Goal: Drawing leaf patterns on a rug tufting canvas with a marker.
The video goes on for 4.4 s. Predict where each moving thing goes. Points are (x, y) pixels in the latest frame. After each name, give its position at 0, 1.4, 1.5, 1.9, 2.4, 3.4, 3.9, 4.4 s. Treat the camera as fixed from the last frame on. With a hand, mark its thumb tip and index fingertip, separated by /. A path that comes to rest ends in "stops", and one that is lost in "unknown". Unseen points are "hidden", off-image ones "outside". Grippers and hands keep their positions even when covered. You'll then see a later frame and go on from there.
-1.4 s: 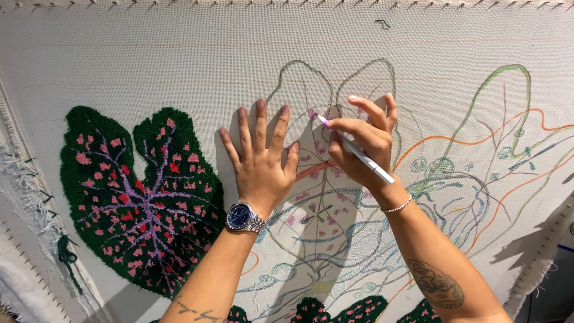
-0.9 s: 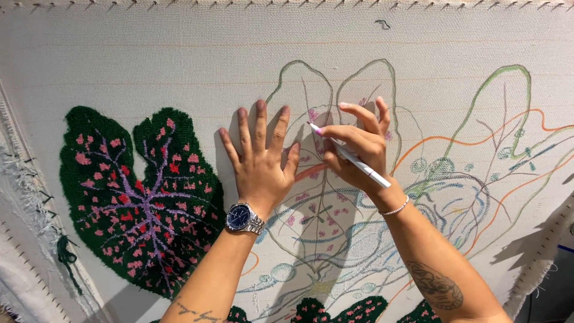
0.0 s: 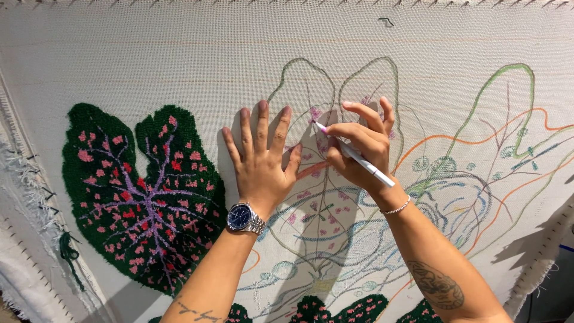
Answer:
white marker with pink tip: (355, 155) (352, 160) (353, 159) (352, 162) (324, 149) stops
left hand: (299, 149)/(288, 112) (301, 149)/(288, 113) (300, 149)/(288, 113) (299, 157)/(268, 117) (274, 160)/(255, 125) stops
right hand: (331, 144)/(328, 133) (328, 148)/(324, 137) (330, 147)/(325, 137) (327, 151)/(323, 140) (301, 137)/(298, 126) stops

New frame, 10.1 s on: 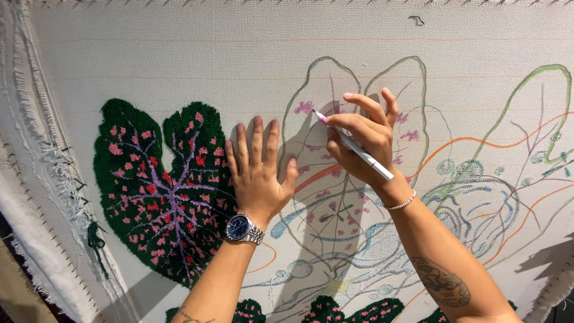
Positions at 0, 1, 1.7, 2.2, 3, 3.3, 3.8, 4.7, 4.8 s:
white marker with pink tip: (353, 146) (356, 147) (368, 124) (366, 124) (368, 128) (370, 129) stops
right hand: (331, 136)/(328, 125) (331, 137)/(330, 123) (343, 111)/(344, 99) (341, 112)/(341, 98) (346, 114)/(342, 103) stops

